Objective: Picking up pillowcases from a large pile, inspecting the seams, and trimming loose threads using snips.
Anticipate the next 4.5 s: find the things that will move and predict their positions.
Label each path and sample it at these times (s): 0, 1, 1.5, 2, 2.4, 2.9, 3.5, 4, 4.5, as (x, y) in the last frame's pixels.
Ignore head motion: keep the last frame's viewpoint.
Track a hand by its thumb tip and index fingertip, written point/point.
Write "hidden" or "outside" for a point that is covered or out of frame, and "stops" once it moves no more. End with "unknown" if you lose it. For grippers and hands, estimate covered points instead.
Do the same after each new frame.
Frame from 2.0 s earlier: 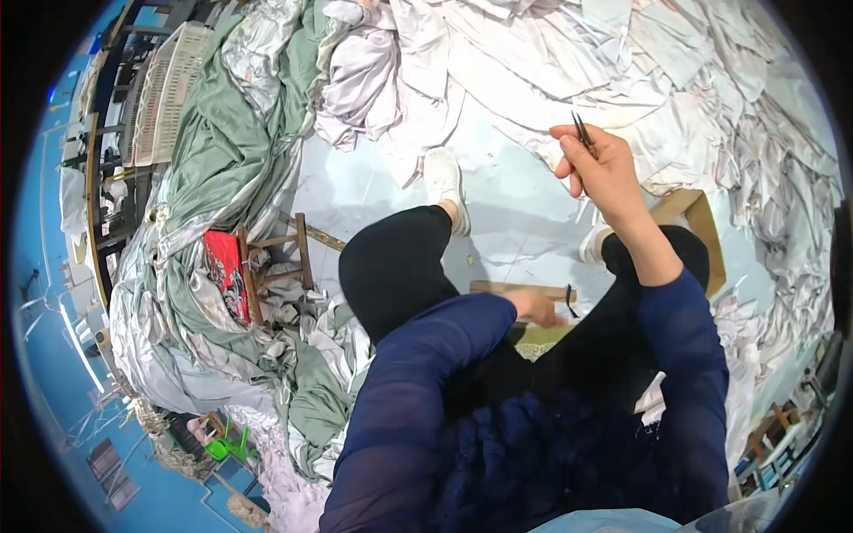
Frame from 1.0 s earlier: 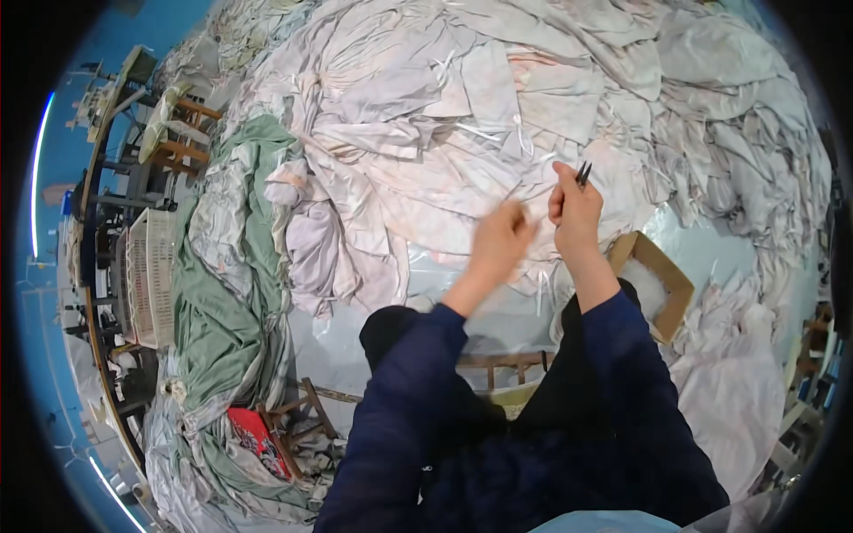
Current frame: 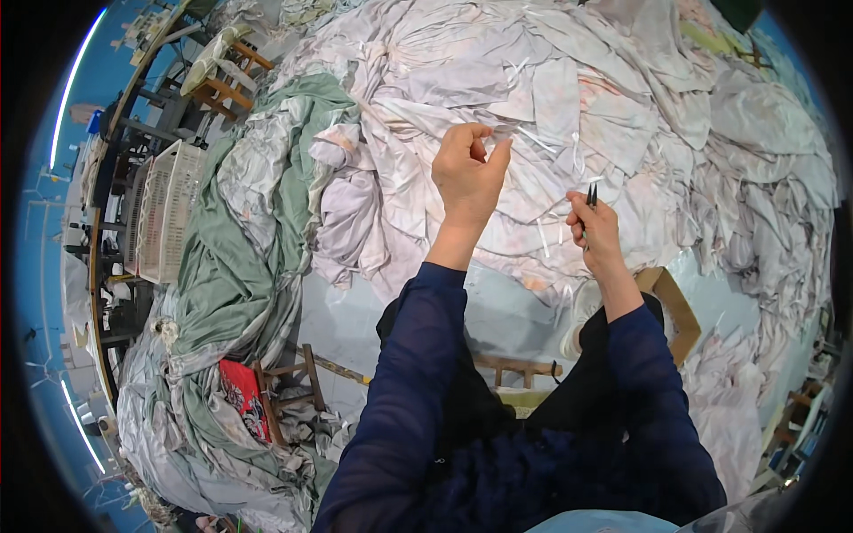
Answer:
black thread snips: (590, 200) (575, 205) (569, 206) (564, 208) (562, 210) (561, 212) (514, 87) (500, 110) (595, 260)
lilac and pink floral pillowcase: (450, 77) (450, 77) (450, 77) (450, 77) (450, 77) (450, 77) (450, 77) (443, 104) (472, 221)
left hand: (503, 145)/(488, 135) (486, 137)/(476, 139) (471, 136)/(460, 137) (468, 138)/(444, 125) (444, 135)/(449, 160) (541, 290)/(536, 279) (496, 280)/(496, 244) (511, 285)/(508, 266) (466, 228)/(458, 236)
right hand: (573, 197)/(567, 197) (557, 205)/(552, 207) (551, 207)/(546, 209) (546, 209)/(541, 212) (545, 209)/(539, 214) (545, 213)/(542, 218) (500, 92)/(501, 85) (481, 111)/(489, 118) (563, 260)/(579, 254)

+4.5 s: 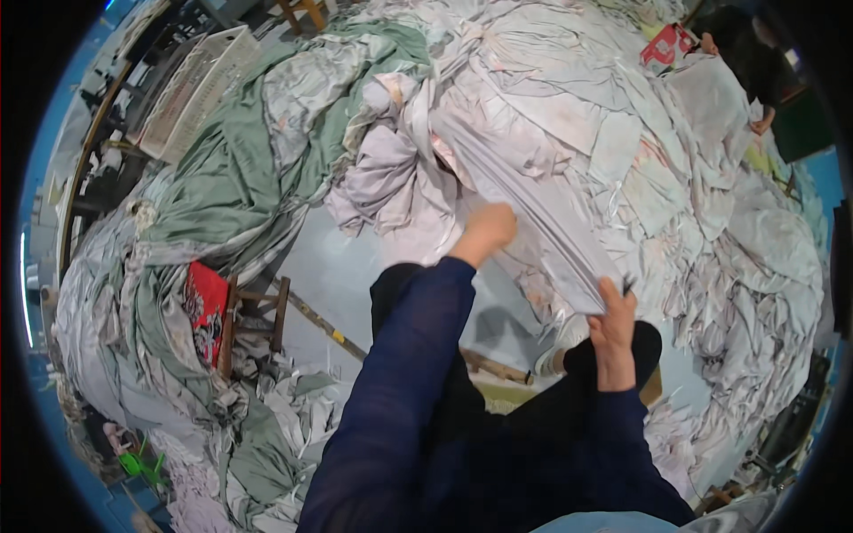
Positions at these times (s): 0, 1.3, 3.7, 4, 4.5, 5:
black thread snips: (626, 286) hidden (721, 493) (616, 459) (592, 454) (621, 435)
lilac and pink floral pillowcase: (540, 213) (586, 407) (562, 322) (564, 365) (567, 362) (568, 347)
left hand: (517, 218)/(504, 224) (610, 511)/(609, 499) (357, 237)/(364, 218) (466, 323)/(470, 299) (483, 346)/(497, 335) (512, 304)/(503, 299)
right hand: (604, 276)/(611, 278) (631, 407)/(623, 392) (709, 486)/(719, 466) (582, 472)/(585, 458) (572, 461)/(582, 438) (608, 430)/(610, 428)

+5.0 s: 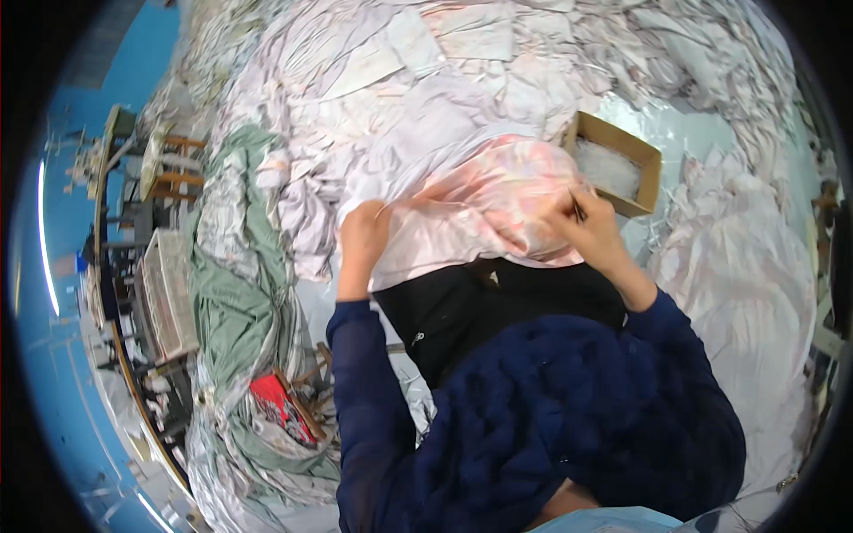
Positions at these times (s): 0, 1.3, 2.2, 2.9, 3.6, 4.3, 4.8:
black thread snips: (576, 209) (575, 136) hidden (542, 132) (627, 125) (607, 148) (603, 195)
lilac and pink floral pillowcase: (460, 193) (468, 180) (409, 204) (426, 199) (436, 214) (451, 212) (422, 227)
left hand: (387, 210)/(383, 213) (379, 240)/(378, 241) (287, 301)/(294, 298) (283, 345)/(290, 342) (271, 376)/(277, 374) (479, 279)/(465, 256) (517, 207)/(508, 186)
right hand: (551, 217)/(557, 214) (561, 140)/(574, 147) (537, 163)/(545, 155) (523, 130)/(530, 140) (604, 127)/(604, 129) (587, 155)/(588, 154) (589, 196)/(593, 182)

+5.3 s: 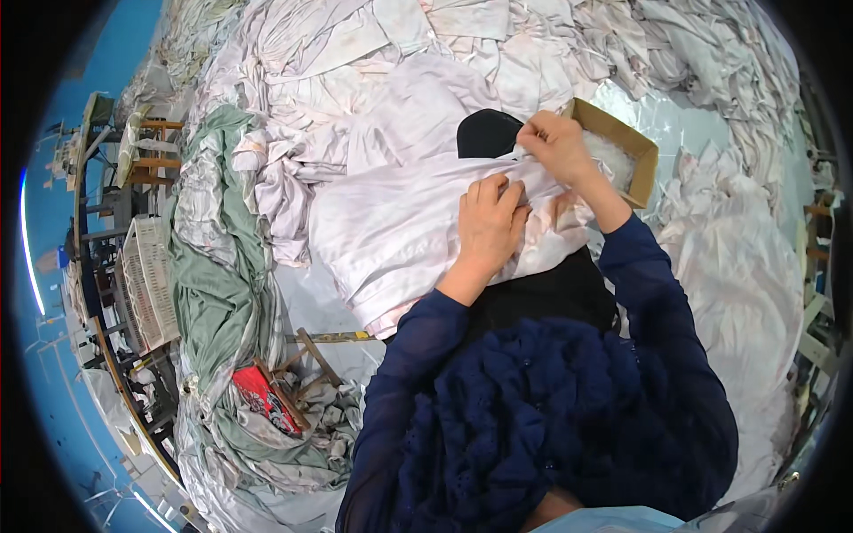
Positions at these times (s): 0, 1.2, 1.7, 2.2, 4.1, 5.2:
black thread snips: (540, 133) (612, 70) (761, 133) (776, 152) (685, 89) hidden
lilac and pink floral pillowcase: (413, 213) (420, 190) (422, 197) (430, 193) (424, 199) (395, 203)
left hand: (524, 211)/(521, 187) (523, 209)/(516, 187) (516, 202)/(511, 183) (568, 212)/(559, 195) (458, 226)/(457, 220) (476, 192)/(474, 190)
right hand: (522, 138)/(525, 134) (590, 76)/(588, 82) (742, 118)/(743, 121) (759, 128)/(756, 133) (653, 76)/(653, 72) (532, 133)/(528, 115)

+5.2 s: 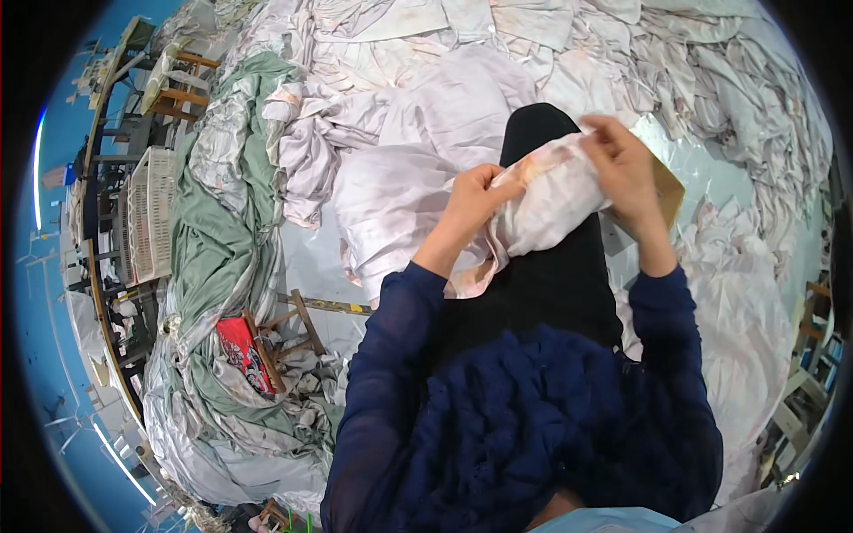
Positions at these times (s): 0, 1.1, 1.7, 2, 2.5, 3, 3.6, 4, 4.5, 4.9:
black thread snips: hidden (561, 174) (532, 181) (529, 178) (529, 179) (536, 177) (541, 192) (544, 198) (543, 198) (551, 195)
lilac and pink floral pillowcase: (433, 180) (417, 196) stops
left hand: (515, 188)/(512, 186) (508, 172)/(513, 172) (510, 174)/(516, 174) (511, 176)/(518, 177) (514, 177)/(520, 177) (516, 178)/(522, 179) (510, 196)/(515, 193) (520, 205)/(523, 198) stops
right hand: (583, 145)/(582, 127) (536, 166)/(535, 164) (528, 189)/(525, 170) (526, 186)/(523, 168) (525, 185)/(524, 168) (530, 180)/(527, 166) (535, 202)/(538, 179) (539, 205)/(543, 187) (540, 205)/(542, 190) (547, 198)/(548, 184)

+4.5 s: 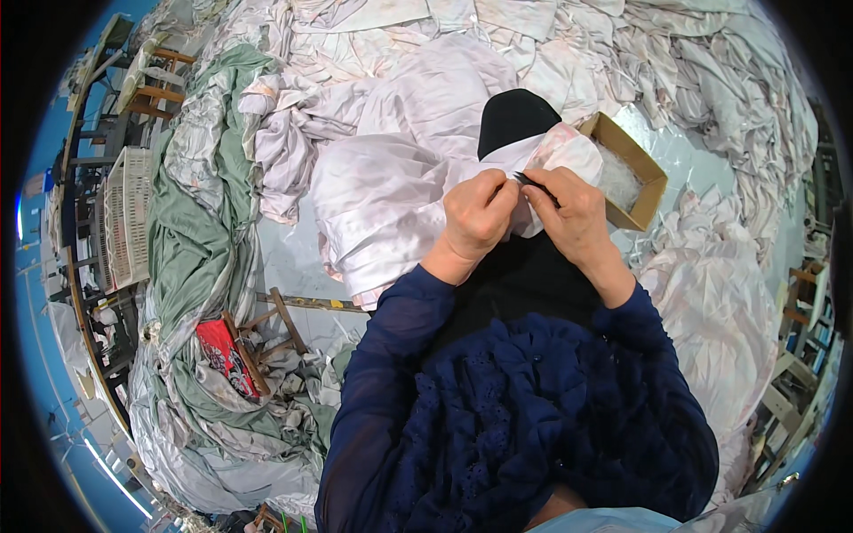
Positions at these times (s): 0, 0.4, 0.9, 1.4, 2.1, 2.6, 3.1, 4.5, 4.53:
black thread snips: (533, 184) (541, 181) (587, 152) (605, 137) (616, 115) (590, 122) (645, 90) (563, 206) (559, 206)
lilac and pink floral pillowcase: (407, 184) (406, 184) (418, 179) (451, 187) (463, 165) (453, 169) (451, 168) (452, 181) (444, 179)
left hand: (510, 190)/(513, 186) (510, 189)/(512, 186) (496, 188)/(501, 189) (395, 174)/(387, 175) (371, 164)/(362, 167) (399, 168)/(389, 167) (393, 224)/(381, 228) (462, 73)/(434, 46) (450, 63)/(419, 36)
right hand: (530, 191)/(532, 176) (537, 184)/(538, 169) (559, 160)/(557, 126) (591, 147)/(595, 146) (601, 125)/(595, 120) (571, 130)/(569, 110) (619, 87)/(618, 77) (551, 191)/(547, 182) (551, 193)/(547, 184)

